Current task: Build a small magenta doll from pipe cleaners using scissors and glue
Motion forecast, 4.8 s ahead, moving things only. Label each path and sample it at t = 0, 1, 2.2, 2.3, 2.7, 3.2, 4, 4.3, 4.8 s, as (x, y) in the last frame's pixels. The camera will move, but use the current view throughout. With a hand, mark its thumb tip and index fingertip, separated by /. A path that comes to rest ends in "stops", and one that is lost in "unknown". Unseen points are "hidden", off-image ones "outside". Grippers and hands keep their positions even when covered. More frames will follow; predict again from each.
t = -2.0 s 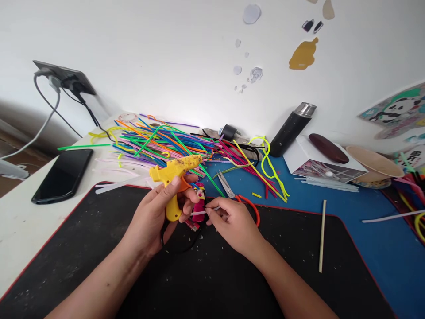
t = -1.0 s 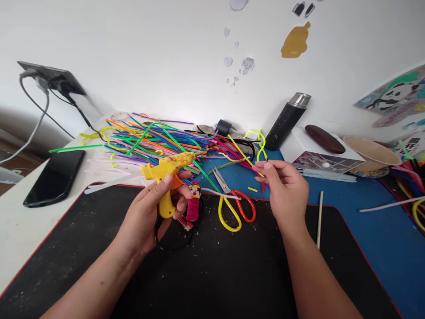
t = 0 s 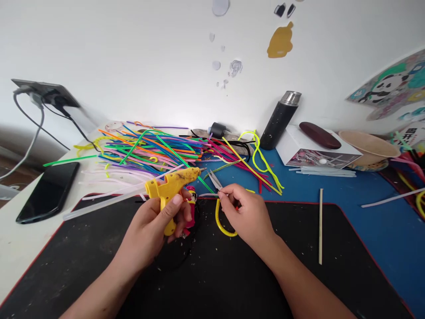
yellow hot glue gun: (170, 187) (161, 180) (177, 197) (176, 197) (176, 199) stops
tiny black pipe cleaner piece: hidden hidden (233, 181) (233, 181) (229, 183) (227, 185) stops
left hand: (189, 195)/(192, 201) (175, 187)/(183, 191) (190, 204)/(190, 223) (189, 205)/(186, 225) (187, 207)/(178, 235) (188, 205)/(186, 238) (191, 208)/(182, 241) stops
right hand: (222, 194)/(220, 200) (226, 193)/(223, 200) (234, 181)/(231, 193) (233, 182)/(230, 195) (229, 186)/(233, 202) (226, 187)/(234, 204) stops

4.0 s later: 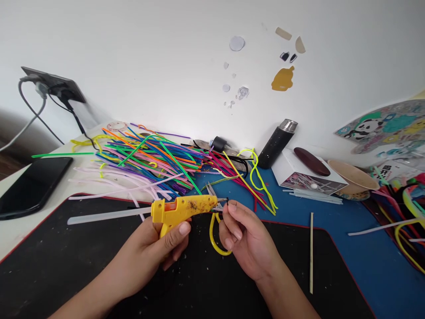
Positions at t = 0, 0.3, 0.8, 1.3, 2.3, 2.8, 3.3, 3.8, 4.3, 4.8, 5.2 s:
yellow hot glue gun: (176, 212) (175, 211) (176, 212) (177, 213) (159, 197) (166, 192) (144, 198) (129, 239) (130, 235) (131, 230) (132, 227)
magenta pipe cleaner doll: (188, 229) (188, 229) (188, 229) (188, 229) (188, 229) (188, 229) (188, 229) (188, 229) (188, 229) (180, 226) (172, 232)
tiny black pipe cleaner piece: (227, 201) (227, 201) (228, 201) (228, 201) (229, 201) (217, 209) hidden hidden hidden hidden hidden
left hand: (194, 221)/(176, 256) (193, 221)/(177, 255) (193, 222)/(177, 256) (194, 223)/(177, 256) (179, 206)/(172, 229) (154, 201)/(158, 190) (135, 213)/(133, 205) (122, 266)/(113, 250) (177, 223)/(161, 220) (172, 220)/(163, 224) (167, 219)/(153, 220)
right hand: (227, 203)/(234, 223) (226, 203)/(232, 222) (227, 202)/(232, 222) (228, 203)/(233, 222) (229, 202)/(228, 219) (216, 209)/(216, 221) (214, 213)/(213, 223) (211, 216)/(210, 225) (210, 215)/(211, 224) (208, 218)/(211, 227) (215, 213)/(216, 223)

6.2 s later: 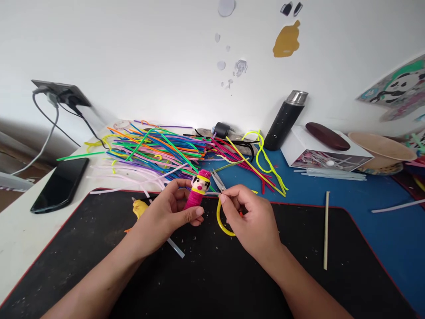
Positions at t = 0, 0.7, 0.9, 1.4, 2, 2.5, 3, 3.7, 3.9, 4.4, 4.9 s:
magenta pipe cleaner doll: (197, 192) (220, 197) (222, 197) (225, 198) (225, 200) (226, 200) (227, 200) (227, 200) (227, 200) (228, 200) (223, 198)
tiny black pipe cleaner piece: (219, 193) (214, 197) (214, 197) (214, 197) (214, 198) (214, 198) (214, 198) (213, 198) (213, 198) (212, 198) hidden
left hand: (208, 207)/(194, 187) (216, 216)/(197, 198) (216, 216)/(197, 199) (215, 217)/(196, 201) (214, 217)/(196, 203) (214, 219)/(197, 205) (215, 219)/(197, 205) (215, 218)/(196, 206) (215, 218)/(196, 206) (218, 220)/(199, 208) (215, 215)/(196, 206)
right hand: (222, 194)/(221, 203) (221, 201)/(220, 208) (222, 201)/(220, 208) (222, 201)/(220, 208) (222, 201)/(220, 208) (222, 202)/(220, 209) (222, 202)/(220, 210) (219, 201)/(218, 208) (219, 200)/(217, 207) (218, 200)/(217, 207) (219, 200)/(211, 197)

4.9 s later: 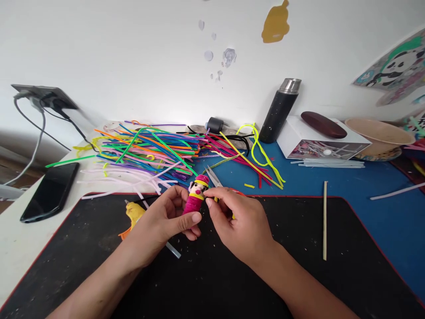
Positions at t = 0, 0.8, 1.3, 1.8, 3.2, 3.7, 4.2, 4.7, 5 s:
right hand: (211, 198)/(204, 195) (211, 199)/(200, 191) (214, 198)/(206, 196) (213, 198)/(209, 200) (213, 199)/(211, 204) (213, 199)/(210, 203) (215, 198)/(206, 197) stops

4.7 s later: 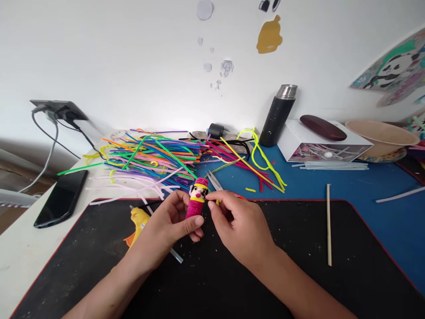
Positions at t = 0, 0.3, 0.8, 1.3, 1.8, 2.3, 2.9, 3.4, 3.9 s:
left hand: (211, 219)/(191, 209) (208, 216)/(189, 208) (208, 216)/(188, 207) (206, 214)/(187, 206) (208, 216)/(188, 207) (204, 210)/(186, 205) stops
right hand: (214, 202)/(205, 200) (216, 202)/(205, 199) (215, 202)/(205, 199) (214, 203)/(201, 194) (211, 205)/(197, 192) (213, 202)/(202, 190) (198, 207)/(196, 201) stops

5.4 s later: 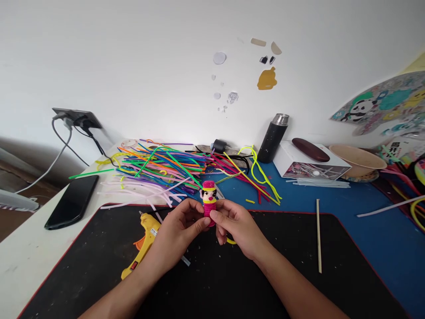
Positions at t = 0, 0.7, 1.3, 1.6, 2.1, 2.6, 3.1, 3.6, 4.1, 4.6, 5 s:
magenta pipe cleaner doll: (209, 203) (217, 197) (213, 199) (211, 201) (211, 202) (210, 205) (210, 204) (208, 205) (205, 209) (203, 211) (203, 211)
left hand: (214, 218)/(204, 214) (187, 214)/(187, 217) (186, 222)/(187, 225) (187, 222)/(188, 225) (184, 206)/(181, 208) (195, 209)/(187, 213) (192, 208)/(187, 208) (194, 208)/(194, 203) (192, 205)/(191, 203) (196, 207)/(188, 207) (195, 208)/(187, 206)
right hand: (209, 209)/(208, 211) (215, 202)/(214, 204) (211, 207)/(210, 208) (210, 209)/(209, 209) (208, 210)/(209, 212) (207, 211)/(207, 212) (206, 211)/(207, 212) (205, 211)/(207, 215) (202, 215)/(204, 215) (200, 218)/(202, 219) (199, 218)/(201, 219)

